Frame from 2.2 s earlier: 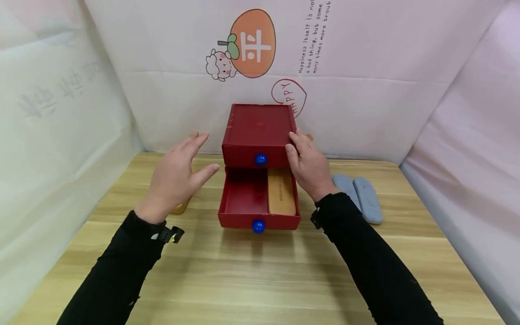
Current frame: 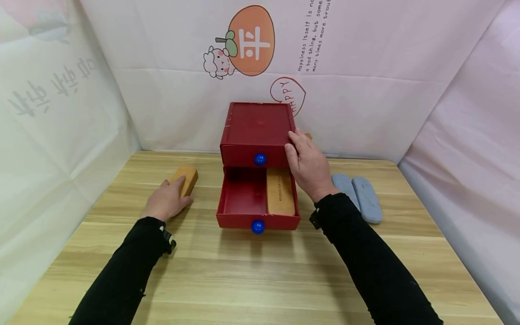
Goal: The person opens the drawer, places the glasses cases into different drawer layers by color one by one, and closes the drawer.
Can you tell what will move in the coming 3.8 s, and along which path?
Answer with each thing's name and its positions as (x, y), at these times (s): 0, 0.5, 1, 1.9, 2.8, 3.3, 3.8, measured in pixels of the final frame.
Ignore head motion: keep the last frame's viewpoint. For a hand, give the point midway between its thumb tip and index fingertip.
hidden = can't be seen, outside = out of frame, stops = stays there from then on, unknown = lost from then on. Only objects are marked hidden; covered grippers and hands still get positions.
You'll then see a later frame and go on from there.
left hand: (192, 187) (192, 187) (191, 189) (187, 188) (186, 178) (188, 175) (193, 176)

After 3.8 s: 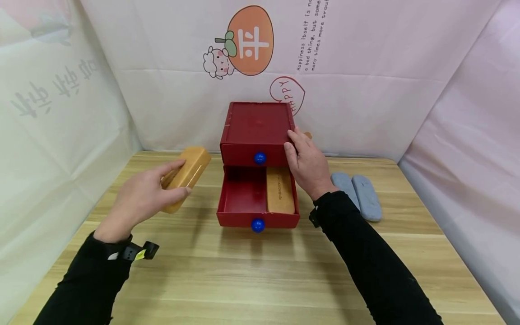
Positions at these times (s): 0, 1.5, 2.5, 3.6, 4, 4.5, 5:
yellow glasses case: (184, 178) (228, 190) (245, 185) (254, 182) stops
left hand: (193, 175) (234, 188) (248, 185) (255, 188) (256, 188) (258, 194) (262, 192)

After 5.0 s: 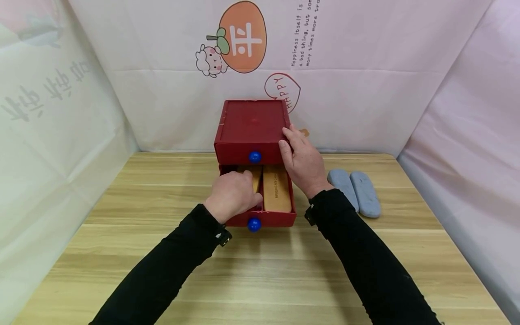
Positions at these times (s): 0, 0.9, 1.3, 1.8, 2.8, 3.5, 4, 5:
left hand: (258, 191) (258, 190) (257, 194) (263, 185) (272, 215) (271, 225) (267, 225) (263, 223)

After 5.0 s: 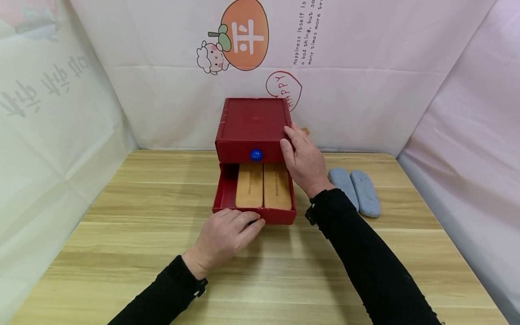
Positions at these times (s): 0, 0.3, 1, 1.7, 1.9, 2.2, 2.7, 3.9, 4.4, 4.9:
red drawer with blue knob: (255, 196) (255, 193) (257, 188) (257, 185) (256, 183) (256, 180) (255, 178) (255, 175) stops
left hand: (265, 222) (266, 217) (268, 207) (268, 199) (267, 196) (268, 194) (268, 190) (266, 184) stops

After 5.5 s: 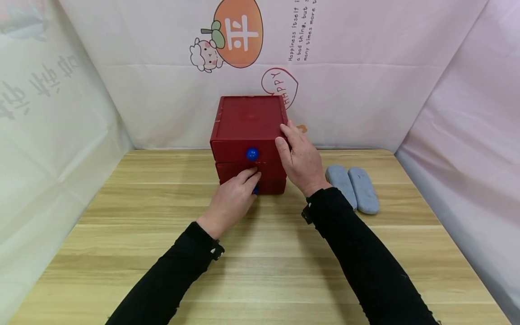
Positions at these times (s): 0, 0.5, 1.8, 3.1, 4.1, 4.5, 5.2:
left hand: (263, 185) (263, 186) (256, 180) (262, 192) stops

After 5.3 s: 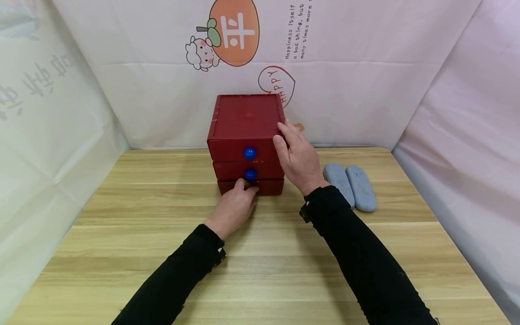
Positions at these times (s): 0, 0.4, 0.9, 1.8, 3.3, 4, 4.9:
red drawer with blue knob: (250, 188) (251, 191) (250, 193) (250, 199) (250, 205) stops
left hand: (261, 194) (260, 200) (260, 209) (260, 219) (260, 232) stops

